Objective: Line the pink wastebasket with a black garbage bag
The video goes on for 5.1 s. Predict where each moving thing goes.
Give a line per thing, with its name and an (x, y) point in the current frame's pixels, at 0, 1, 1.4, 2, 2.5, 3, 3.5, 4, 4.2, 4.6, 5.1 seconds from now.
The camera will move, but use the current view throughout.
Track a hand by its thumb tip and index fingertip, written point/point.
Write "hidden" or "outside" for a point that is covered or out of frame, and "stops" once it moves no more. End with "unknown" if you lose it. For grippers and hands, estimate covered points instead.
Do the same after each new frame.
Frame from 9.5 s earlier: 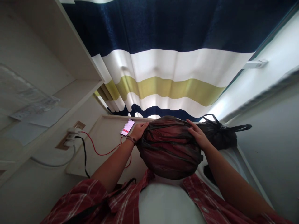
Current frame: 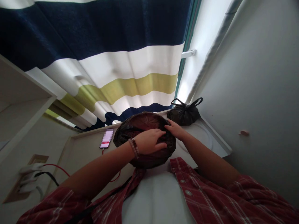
pink wastebasket: (145, 139) (142, 133) (142, 134) (141, 133) (142, 132) (140, 133) (139, 134) (138, 134) (138, 134) (138, 134) (139, 133)
open black garbage bag: (145, 140) (142, 135) (142, 135) (141, 134) (142, 133) (140, 134) (139, 134) (138, 135) (138, 136) (138, 135) (139, 133)
left hand: (166, 145)/(167, 133) (148, 139)/(146, 141) (146, 136)/(146, 135) (155, 157)/(154, 153) (157, 157)/(155, 152) (153, 158)/(153, 153) (153, 159)/(149, 153) (154, 160)/(150, 154) (155, 161)/(152, 150) (155, 160)/(152, 152) (155, 159)/(152, 153)
right hand: (165, 126)/(163, 123) (163, 124)/(162, 126) (162, 123)/(161, 125) (164, 136)/(161, 131) (164, 134)/(161, 129) (158, 142)/(159, 144) (158, 141)/(158, 143) (158, 140)/(160, 144) (159, 141)/(155, 141) (159, 139)/(158, 142) (157, 142)/(161, 143)

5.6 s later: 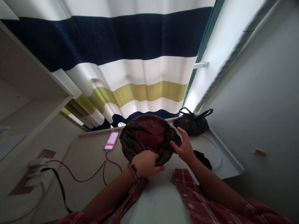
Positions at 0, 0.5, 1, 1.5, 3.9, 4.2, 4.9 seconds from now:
pink wastebasket: (148, 139) (150, 139) (152, 139) (153, 138) (155, 140) (155, 140) (152, 138)
open black garbage bag: (149, 140) (150, 140) (153, 140) (154, 140) (155, 141) (155, 141) (153, 139)
left hand: (164, 168)/(157, 164) (166, 167)/(164, 158) (158, 158)/(159, 161) (173, 141)/(174, 134) unknown
right hand: (172, 142)/(178, 129) (175, 152)/(172, 145) (188, 144)/(186, 143) (184, 144)/(182, 141) (174, 169)/(172, 169) (176, 162)/(172, 159) (178, 164)/(178, 165)

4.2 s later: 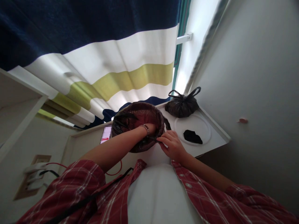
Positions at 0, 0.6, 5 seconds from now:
pink wastebasket: (139, 126) (137, 125) (135, 136)
open black garbage bag: (139, 127) (138, 126) (136, 136)
right hand: (162, 143)/(157, 140) (164, 144)/(163, 145) (169, 139)/(165, 131)

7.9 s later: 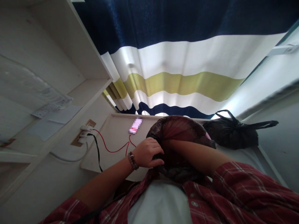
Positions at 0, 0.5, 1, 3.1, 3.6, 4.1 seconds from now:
pink wastebasket: (180, 147) (183, 153) (178, 152) (182, 152) (182, 152) hidden
open black garbage bag: (180, 148) (183, 154) (178, 153) (178, 153) (179, 153) (180, 152)
left hand: (166, 166)/(163, 157) (168, 163)/(161, 159) (160, 134)/(157, 134) (152, 147)/(151, 134) (154, 165)/(156, 147) (145, 143)/(142, 137)

